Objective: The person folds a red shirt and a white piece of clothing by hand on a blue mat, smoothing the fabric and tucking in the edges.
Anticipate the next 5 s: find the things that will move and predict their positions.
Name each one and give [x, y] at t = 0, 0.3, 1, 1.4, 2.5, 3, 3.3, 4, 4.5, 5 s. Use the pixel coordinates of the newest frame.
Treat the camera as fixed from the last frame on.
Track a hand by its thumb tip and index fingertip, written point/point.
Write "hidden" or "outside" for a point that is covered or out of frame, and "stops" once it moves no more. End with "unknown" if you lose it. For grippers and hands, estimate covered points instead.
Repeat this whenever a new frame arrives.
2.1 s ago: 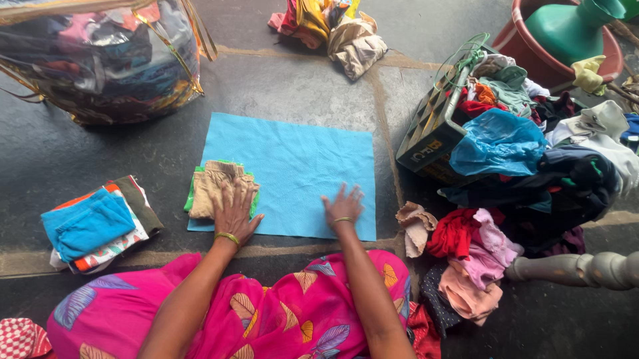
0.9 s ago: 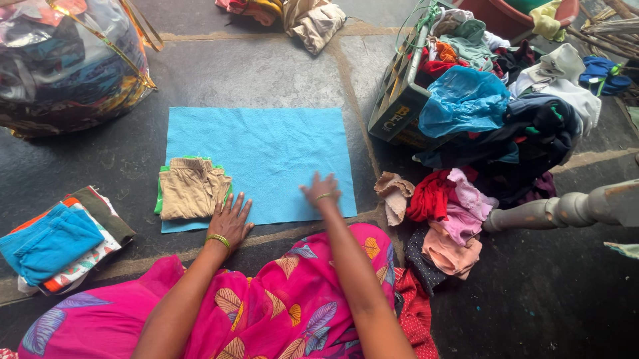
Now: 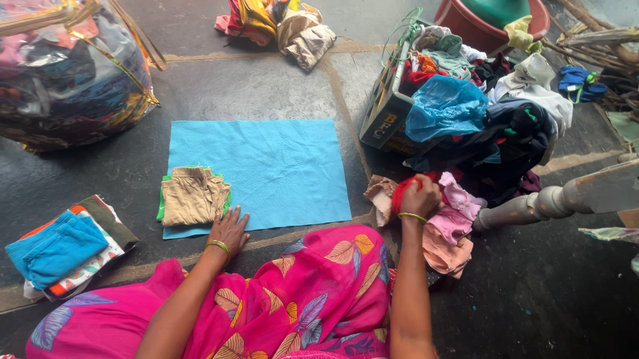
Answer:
red T-shirt with white lettering: [411, 192] [359, 183] [286, 210] [283, 211] [268, 194] [288, 181] [286, 190] [306, 214] [301, 222] [308, 230]
small peach-beige cloth: [380, 197] [380, 197] [380, 197] [380, 197] [376, 220] stops
left hand: [247, 234]/[247, 212] [258, 217]/[255, 208] [254, 230]/[247, 213] [247, 218]/[248, 212] [248, 243]/[247, 239] [282, 175]/[279, 168] [313, 217]/[318, 207] [360, 280]/[351, 265] [367, 286]/[366, 272] [386, 305]/[387, 297]
right hand: [415, 182]/[417, 177] [326, 184]/[327, 180] [309, 184]/[312, 178] [314, 196]/[317, 191] [354, 200]/[360, 192] [280, 191]/[270, 191] [279, 199]/[272, 198] [296, 208]/[290, 205] [294, 210]/[288, 208] [288, 208]/[283, 206]

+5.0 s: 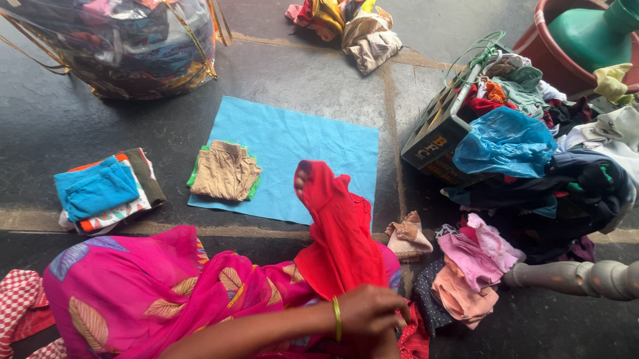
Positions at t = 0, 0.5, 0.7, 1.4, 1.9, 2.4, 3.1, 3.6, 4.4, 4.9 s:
red T-shirt with white lettering: [339, 229] [310, 198] [299, 210] [301, 196] [278, 162] [285, 170] [286, 183] [287, 186] [276, 195] [280, 193]
left hand: [400, 326]/[403, 318] [281, 170]/[272, 148] [270, 174]/[270, 168] [304, 208]/[302, 204] [224, 158]/[224, 158] [276, 177]/[283, 188] [271, 190]/[273, 189] [257, 196]/[251, 175] [266, 177]/[272, 175] [265, 173]/[273, 175]
right hand: [324, 202]/[319, 200] [290, 169]/[286, 169] [288, 202]/[285, 204] [284, 182]/[281, 187] [319, 169]/[315, 157] [275, 199]/[267, 195] [321, 182]/[324, 181] [322, 166]/[311, 162] [308, 184]/[301, 181] [310, 168]/[311, 163]

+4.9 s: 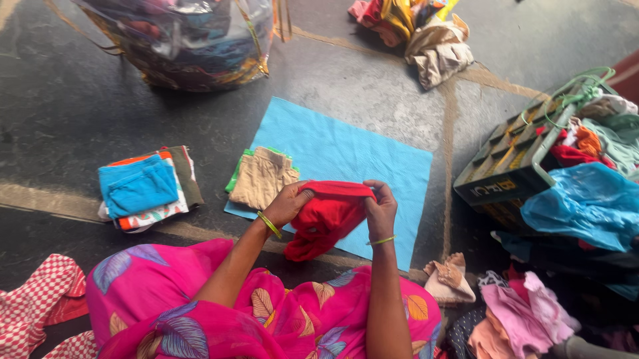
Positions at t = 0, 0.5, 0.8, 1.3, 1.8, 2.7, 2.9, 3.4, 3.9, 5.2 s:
red T-shirt with white lettering: [327, 214] [323, 207] [316, 199] [342, 221] [359, 210] [333, 211] [322, 195] [340, 182] [362, 189] [342, 193]
left hand: [316, 192]/[324, 194] [318, 188]/[324, 194] [315, 179]/[315, 186] [361, 266]/[365, 254] [351, 246]/[363, 223] [320, 202]/[319, 188] [301, 173]/[307, 168] [281, 155]/[283, 155] [318, 190]/[310, 160] [328, 178]/[329, 169]
right hand: [363, 190]/[364, 185] [360, 193]/[364, 181] [324, 214]/[316, 210] [326, 238]/[323, 229] [351, 207]/[356, 192] [331, 206]/[322, 199] [355, 201]/[350, 201] [430, 190]/[427, 188] [455, 197]/[451, 195] [263, 341]/[243, 319]

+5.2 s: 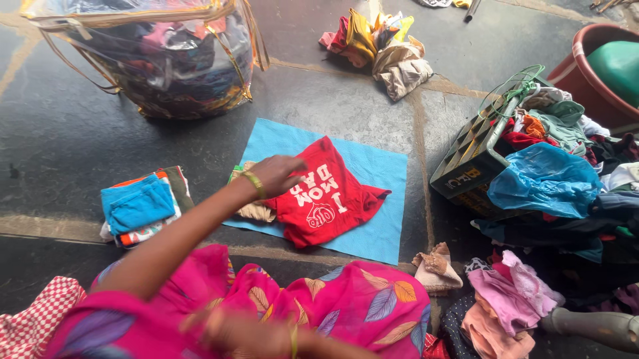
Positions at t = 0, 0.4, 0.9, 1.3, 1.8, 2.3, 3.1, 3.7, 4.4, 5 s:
red T-shirt with white lettering: [319, 194] [319, 194] [319, 194] [311, 194] [315, 190] [335, 189] [329, 206] [321, 198] [316, 208] [318, 211]
left hand: [302, 180]/[302, 171] [263, 230]/[264, 222] [272, 257]/[275, 247] [300, 253]/[287, 237] [298, 240]/[290, 230] [279, 199]/[272, 197] [259, 192]/[260, 199] [246, 189]/[250, 190] [278, 202]/[274, 197] [323, 209]/[327, 205]
right hand: [252, 326]/[233, 311] outside outside [359, 207]/[361, 206] [368, 213]/[366, 207] [399, 194]/[399, 192] [406, 192]/[407, 197] [393, 200]/[397, 188] [372, 198]/[370, 187] [359, 213]/[359, 196]

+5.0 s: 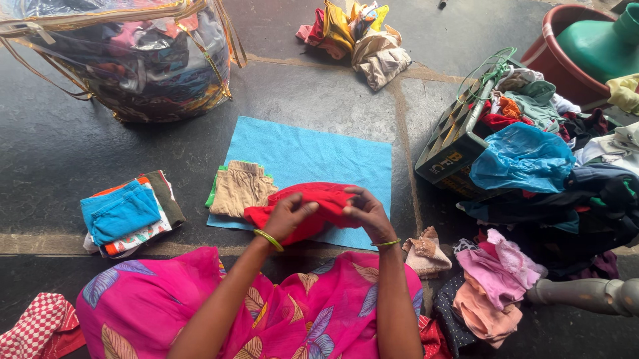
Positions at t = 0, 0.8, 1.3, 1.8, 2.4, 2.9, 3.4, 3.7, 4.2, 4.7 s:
red T-shirt with white lettering: [312, 207] [301, 209] [303, 210] [303, 210] [303, 211] [305, 196] [331, 173] [330, 188] [321, 177] [323, 175]
left hand: [316, 205]/[320, 201] [289, 204]/[296, 195] [283, 199]/[290, 201] [316, 211]/[311, 207] [291, 208]/[288, 205] [247, 152]/[246, 148] [240, 120]/[239, 120] [241, 117]/[240, 117] [275, 138]/[264, 125] [284, 218]/[277, 217]
right hand: [352, 207]/[351, 190] [322, 217]/[321, 196] [361, 188]/[356, 189] [341, 195]/[339, 195] [340, 213]/[334, 192] [382, 185]/[383, 183] [424, 182]/[426, 179] [434, 195]/[433, 191] [380, 168]/[392, 156] [339, 229]/[349, 222]

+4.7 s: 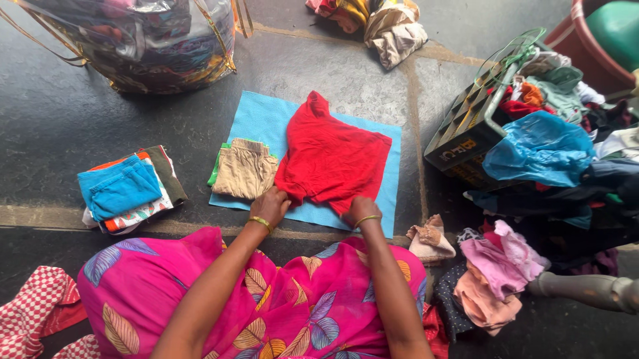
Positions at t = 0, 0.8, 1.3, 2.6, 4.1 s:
folded beige and green clothes: [244, 170] [244, 170] [244, 170] [244, 170] [227, 171]
left hand: [290, 202]/[283, 201] [274, 201]/[268, 199] [284, 198]/[273, 196] [308, 181]/[308, 177] [219, 173]/[216, 160]
right hand: [345, 216]/[356, 209] [386, 219]/[387, 214] [345, 195]/[348, 192] [322, 194]/[323, 193] [237, 200]/[236, 178]

